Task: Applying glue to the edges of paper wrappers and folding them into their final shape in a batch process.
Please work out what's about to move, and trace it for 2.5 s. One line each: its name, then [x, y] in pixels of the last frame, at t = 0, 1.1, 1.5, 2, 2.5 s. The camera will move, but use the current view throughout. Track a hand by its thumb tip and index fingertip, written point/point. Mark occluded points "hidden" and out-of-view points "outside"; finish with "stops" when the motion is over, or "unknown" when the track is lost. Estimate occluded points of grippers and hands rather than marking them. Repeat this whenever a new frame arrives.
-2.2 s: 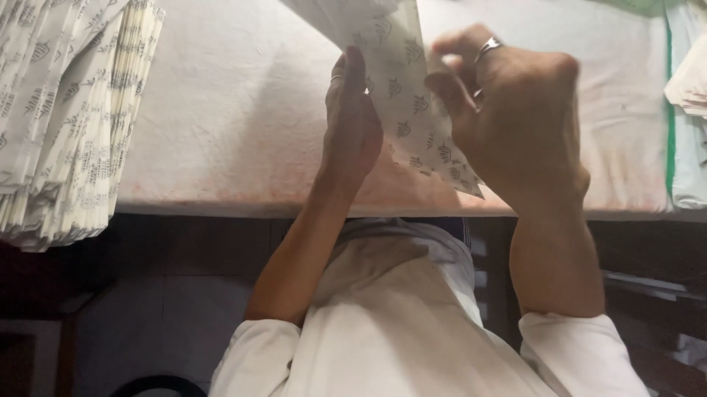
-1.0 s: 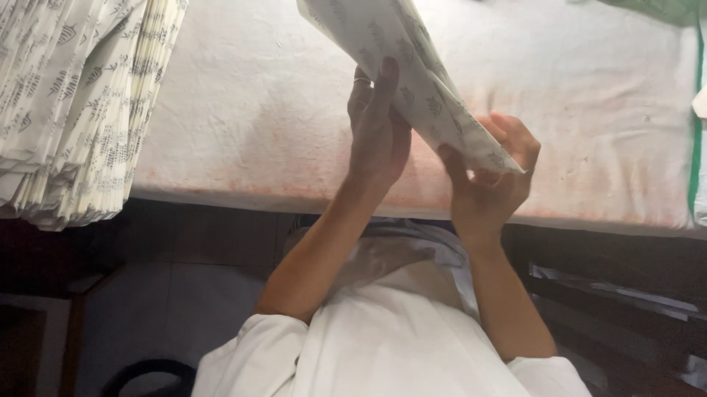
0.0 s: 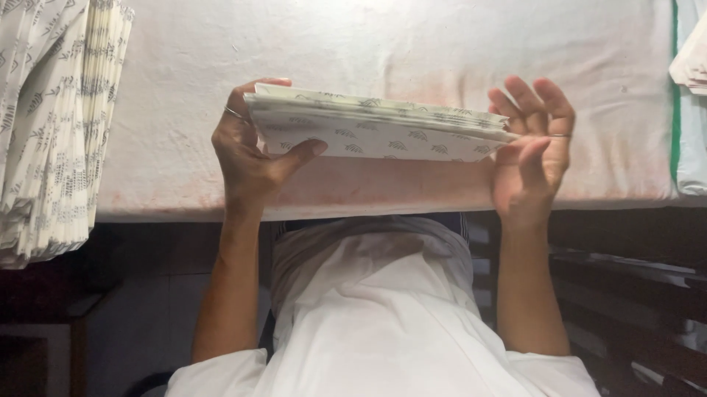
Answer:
bundle of folded printed wrappers: [381, 125] [398, 160] [468, 300] [443, 289] [405, 270]
left hand: [323, 138]/[280, 90] [335, 171]/[298, 111] [548, 391]/[515, 261] [548, 312]/[493, 325] [518, 274]/[481, 273]
right hand: [540, 138]/[538, 89] [525, 160]/[546, 154] [567, 313]/[640, 280] [521, 315]/[561, 296] [512, 304]/[526, 216]

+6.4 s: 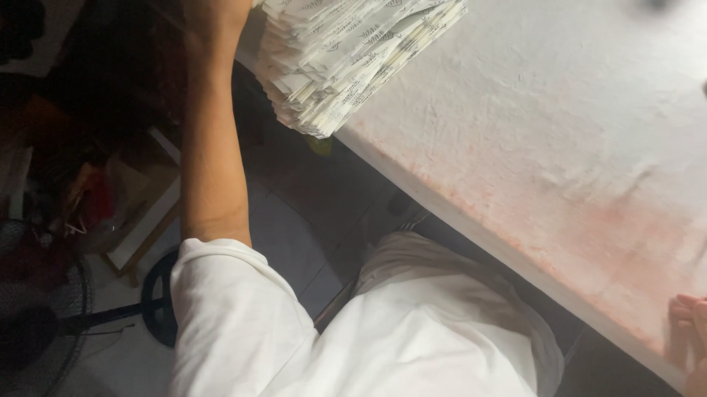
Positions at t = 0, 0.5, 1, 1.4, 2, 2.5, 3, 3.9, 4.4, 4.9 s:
batch of printed paper wrappers: hidden hidden hidden [337, 29] [400, 96] stops
white printed paper wrapper: hidden hidden hidden hidden [626, 150] [644, 173] [633, 174] [674, 192] [676, 195] [679, 196]

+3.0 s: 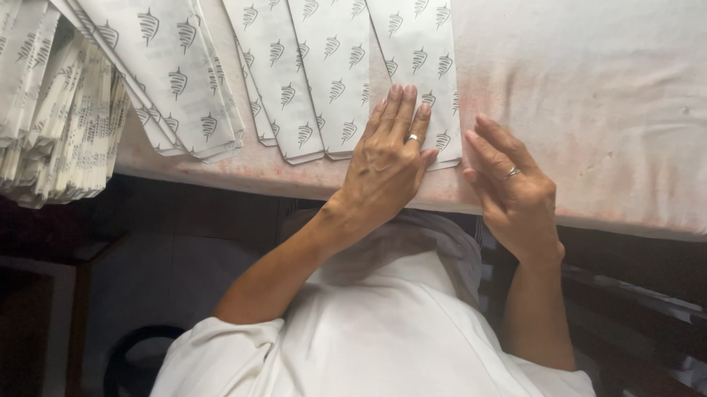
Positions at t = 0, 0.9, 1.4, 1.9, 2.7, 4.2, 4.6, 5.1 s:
white printed paper wrapper: [419, 64] [442, 71] [444, 74] [446, 75] [444, 83] [687, 114] [691, 121] [702, 135]
white printed paper wrapper: [335, 66] [335, 66] [335, 66] [335, 66] [335, 66] [352, 27] [362, 31] [541, 88]
left hand: [434, 150]/[427, 105] [414, 177]/[432, 165] [429, 181]/[432, 167] [422, 182]/[427, 179] [413, 179]/[425, 171] [343, 114]/[307, 70] [345, 109]/[311, 69] [505, 155]/[507, 142]
right hand: [469, 166]/[468, 136] [448, 188]/[451, 171] [454, 178]/[446, 168] [445, 179]/[438, 184] [443, 179]/[446, 176] [696, 171]/outside outside [572, 200]/[578, 203]

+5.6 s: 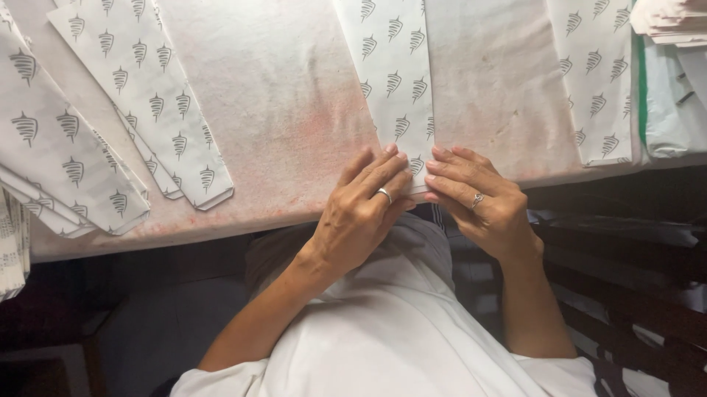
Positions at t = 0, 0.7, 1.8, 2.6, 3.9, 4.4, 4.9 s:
white printed paper wrapper: [392, 83] [392, 85] [487, 69] [547, 69] [541, 75] stops
white printed paper wrapper: [149, 101] [149, 101] [149, 101] [149, 101] [405, 63] [401, 77] [401, 83]
left hand: [411, 199]/[412, 177] [407, 190]/[402, 191] [457, 163]/[468, 124] [530, 161]/[537, 127] [416, 147]/[416, 102] [407, 196]/[409, 180] [413, 194]/[413, 185]
right hand: [426, 190]/[422, 180] [420, 183]/[427, 182] [626, 152]/[624, 137] [599, 153]/[600, 138] [428, 182]/[428, 162] [408, 202]/[407, 170] [426, 193]/[421, 186]

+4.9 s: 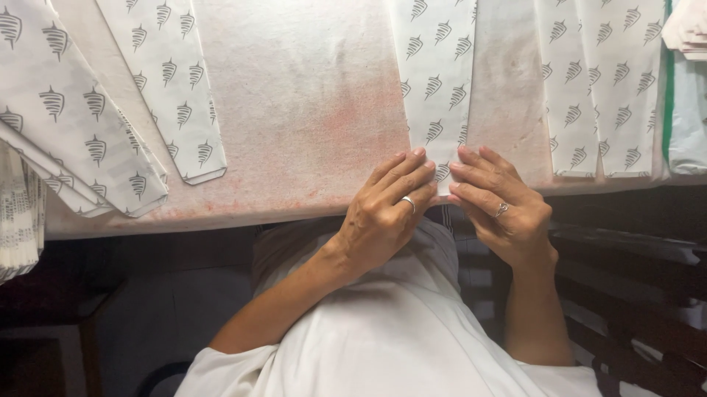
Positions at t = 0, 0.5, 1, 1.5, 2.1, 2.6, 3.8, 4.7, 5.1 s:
white printed paper wrapper: [436, 83] [441, 82] [520, 66] [536, 70] [517, 81] stops
white printed paper wrapper: [171, 79] [171, 79] [171, 79] [171, 79] [225, 82] [390, 85] [394, 89] [467, 73] [452, 84]
left hand: [437, 195]/[437, 186] [425, 187]/[434, 154] [495, 174]/[506, 142] [501, 170]/[521, 134] [249, 180]/[243, 100] [402, 169]/[392, 150] [383, 192]/[391, 157] [450, 183]/[460, 148] [273, 115]/[263, 83]
right hand: [449, 195]/[446, 188] [455, 187]/[454, 179] [566, 173]/[573, 158] [570, 171]/[573, 158] [554, 168]/[557, 151] [409, 200]/[410, 183] [426, 192]/[421, 184] [509, 175]/[513, 157] [480, 173]/[480, 159]

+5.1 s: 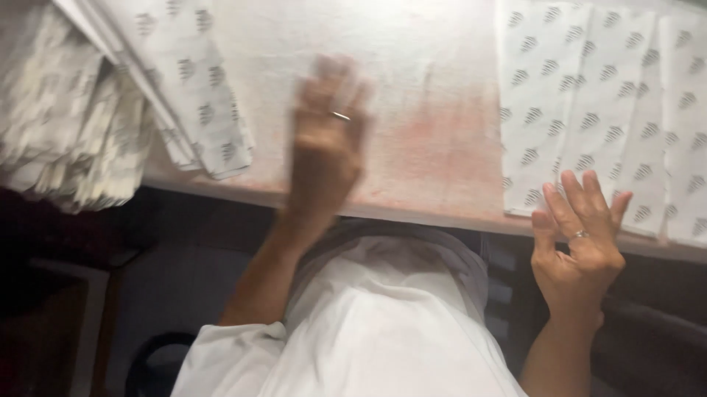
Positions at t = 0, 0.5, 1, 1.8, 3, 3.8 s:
white printed paper wrapper: [197, 77] [323, 82] [475, 89] [488, 113] [491, 115] [490, 108]
left hand: [368, 112]/[368, 83] [353, 123]/[330, 82] [476, 154]/[465, 109] [462, 210]/[466, 196] [457, 195]/[476, 184] [407, 160]/[424, 141]
right hand: [542, 205]/[546, 191] [532, 204]/[544, 191] [522, 200]/[530, 188] [471, 216]/[481, 198] [498, 203]/[492, 197] [499, 204]/[500, 190]

